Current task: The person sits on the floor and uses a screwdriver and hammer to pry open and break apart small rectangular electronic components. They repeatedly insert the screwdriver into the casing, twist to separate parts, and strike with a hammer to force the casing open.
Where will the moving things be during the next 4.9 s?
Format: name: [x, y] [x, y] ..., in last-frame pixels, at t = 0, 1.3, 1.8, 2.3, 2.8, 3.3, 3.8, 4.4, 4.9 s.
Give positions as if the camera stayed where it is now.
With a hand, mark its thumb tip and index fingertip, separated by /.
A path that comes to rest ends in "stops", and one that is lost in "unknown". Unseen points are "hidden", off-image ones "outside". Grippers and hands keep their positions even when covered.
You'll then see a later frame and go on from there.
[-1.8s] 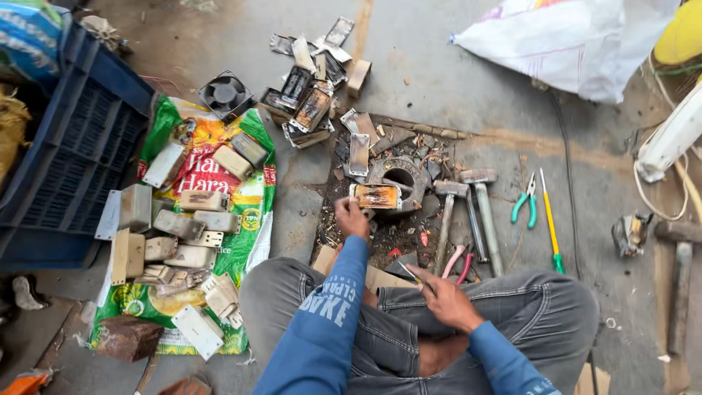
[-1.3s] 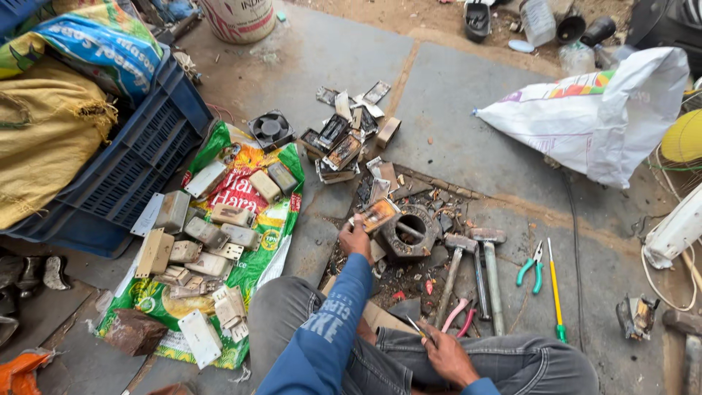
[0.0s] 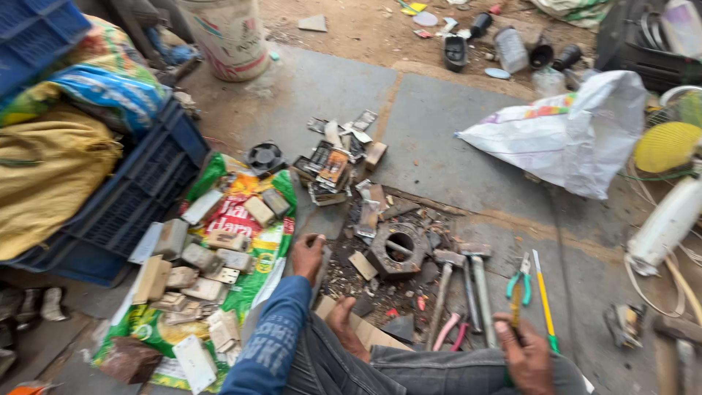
yellow-shaft screwdriver with dark green handle: [516, 315] [513, 283] [509, 276] [501, 286] [504, 294] [499, 292] [494, 280] [394, 320] [409, 311]
beige rectangular electronic component: [259, 210] [259, 210] [259, 210] [259, 210] [259, 210] [268, 221] [358, 246] [349, 252] [361, 252]
left hand: [323, 231]/[319, 232] [329, 239]/[321, 235] [265, 230]/[255, 215] [225, 265]/[209, 251] [283, 230]/[262, 199] [281, 236]/[258, 209] [344, 234]/[360, 230] [329, 238]/[350, 235] [353, 235]/[360, 244]
right hand: [499, 321]/[495, 313] [499, 287]/[498, 277] [495, 283]/[492, 271] [490, 294]/[487, 288] [491, 301]/[488, 295] [491, 301]/[489, 293] [495, 299]/[481, 293] [396, 322]/[391, 301] [406, 313]/[402, 287]

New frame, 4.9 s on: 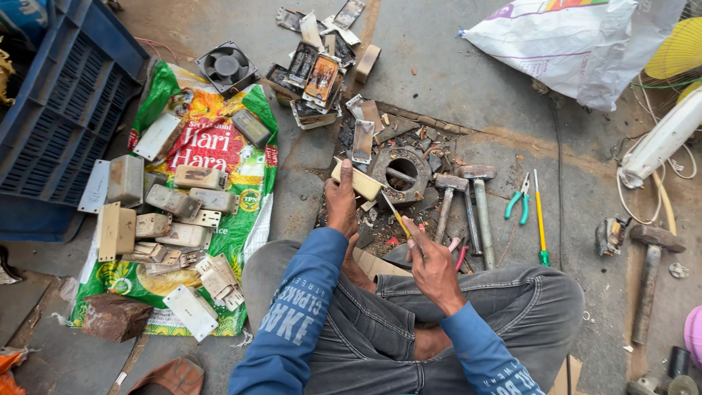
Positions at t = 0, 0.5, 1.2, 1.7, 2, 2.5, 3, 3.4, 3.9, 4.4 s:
yellow-shaft screwdriver with dark green handle: [412, 241] [415, 238] [405, 231] [395, 233] [409, 232] [384, 238] [378, 245] [396, 266] [450, 235] [432, 247]
left hand: [344, 160]/[350, 170] [357, 167]/[351, 165] [364, 174]/[343, 180] [365, 175]/[337, 179] [368, 178]/[337, 181] [363, 183]/[325, 189] [362, 182]/[321, 185] [356, 176]/[332, 182] [365, 179]/[354, 175] [362, 184]/[346, 179]
right hand: [410, 243]/[405, 217] [409, 231]/[410, 209] [404, 234]/[402, 222] [394, 230]/[396, 221] [405, 231]/[403, 222] [379, 235]/[380, 225] [375, 230]/[378, 220] [396, 243]/[384, 235] [446, 253]/[428, 244] [442, 278]/[444, 256]

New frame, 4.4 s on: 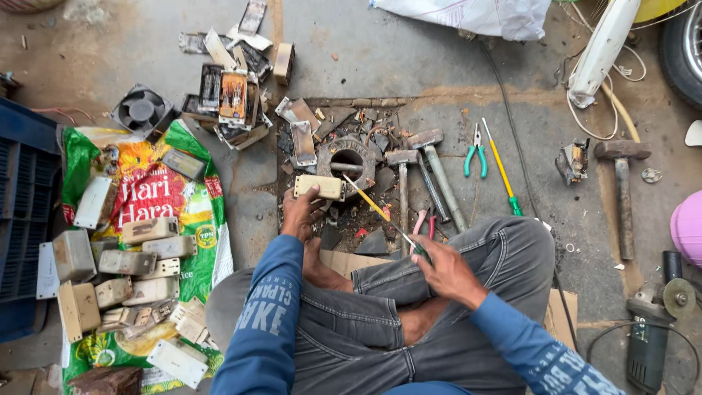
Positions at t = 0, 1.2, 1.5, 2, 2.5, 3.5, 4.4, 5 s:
yellow-shaft screwdriver with dark green handle: [396, 227] [402, 236] [395, 220] [390, 223] [378, 203] [377, 231] [384, 224] [376, 229]
right hand: [413, 255]/[410, 232] [431, 252]/[407, 235] [422, 248]/[408, 225] [415, 252]/[399, 225] [397, 224]/[396, 221] [392, 266]/[386, 239] [404, 253]/[393, 228] [387, 257]/[388, 233]

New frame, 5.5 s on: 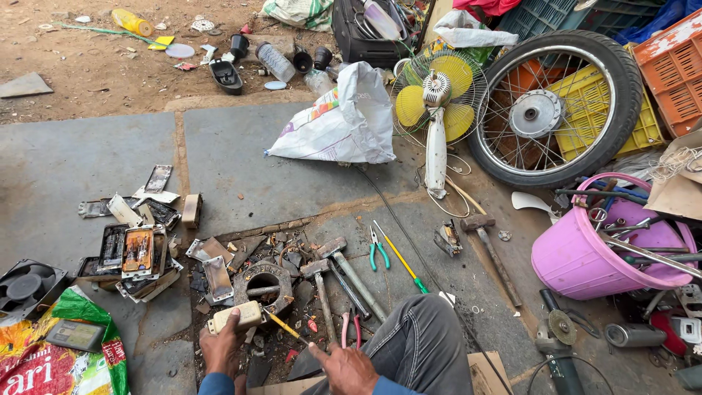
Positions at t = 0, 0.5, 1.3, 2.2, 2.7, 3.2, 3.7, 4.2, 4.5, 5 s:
yellow-shaft screwdriver with dark green handle: [305, 342] [311, 339] [312, 348] [310, 350] [309, 352] [310, 349] [304, 363] [300, 355] [297, 364] [298, 363]
beige rectangular electronic component: [236, 318] [236, 317] [239, 325] [242, 325] [240, 324] [245, 323] [239, 335] [232, 324] [234, 326] [237, 318]
left hand: [236, 306]/[224, 316] [237, 309]/[220, 307] [239, 309]/[221, 307] [250, 315]/[228, 311] [248, 315]/[228, 310] [253, 317]/[232, 308] [244, 336]/[231, 321] [234, 315]/[213, 308] [225, 301]/[208, 307] [197, 307]/[215, 303]
right hand: [333, 371]/[311, 344] [334, 366]/[321, 341] [339, 380]/[324, 351] [331, 378]/[318, 352] [339, 385]/[323, 361] [335, 376]/[321, 346] [328, 393]/[318, 368] [325, 392]/[313, 363] outside/[309, 369] outside/[311, 370]

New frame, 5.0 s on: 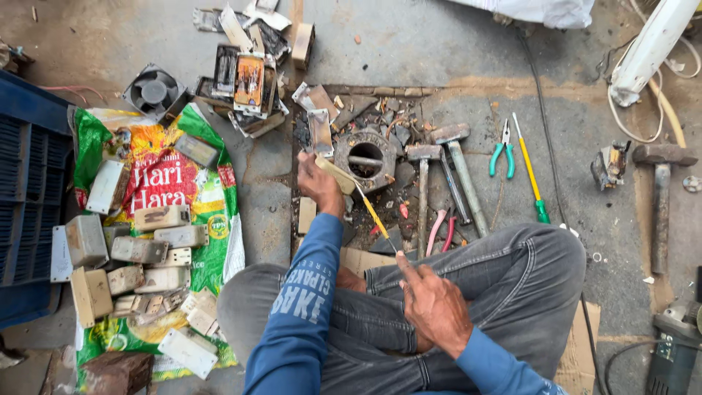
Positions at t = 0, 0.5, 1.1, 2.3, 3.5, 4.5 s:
yellow-shaft screwdriver with dark green handle: [389, 240] [391, 241] [387, 239] [382, 229] [413, 201] [382, 218]
left hand: [300, 152]/[316, 152] [314, 153]/[325, 163] [315, 155]/[324, 158] [319, 147]/[328, 151] stops
right hand: [405, 287]/[400, 251] [399, 282]/[397, 250] [401, 286]/[396, 251] [384, 252]/[381, 228] [446, 227]/[425, 203] [395, 256]/[392, 226]

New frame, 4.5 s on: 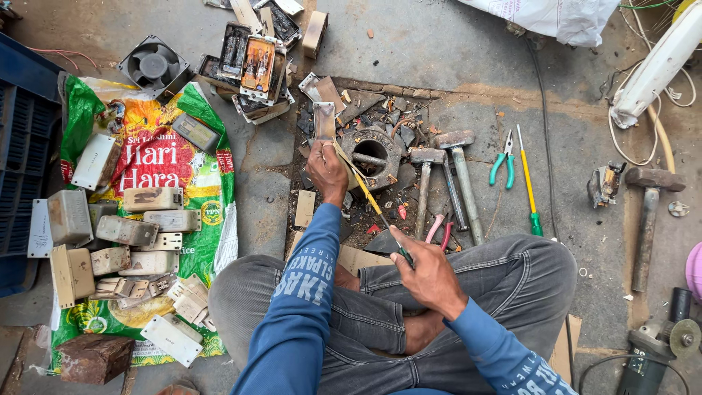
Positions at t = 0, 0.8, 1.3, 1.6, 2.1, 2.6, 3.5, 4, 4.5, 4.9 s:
yellow-shaft screwdriver with dark green handle: [383, 218] [414, 187] [377, 213] [375, 214] [412, 187] [425, 202] [439, 201] stops
beige rectangular electronic component: [347, 167] [343, 170] [343, 166] [345, 164] [349, 166] [309, 155] [367, 169] [369, 181] [358, 180] [349, 180]
thin metal cover plate: hidden hidden hidden hidden hidden hidden hidden hidden [422, 156] [439, 165]
left hand: [323, 142]/[331, 145] [322, 146]/[330, 146] [319, 143]/[327, 152] [320, 147]/[330, 147] [323, 145]/[333, 145] [271, 138]/[289, 128] unknown
right hand: [392, 257]/[392, 227] [441, 215]/[424, 193] [386, 255]/[385, 225] [382, 249]/[382, 218] [433, 215]/[417, 193] [440, 233]/[435, 213] [372, 164]/[386, 147] [388, 182]/[397, 174] [448, 154]/[454, 147] [459, 170]/[454, 165]

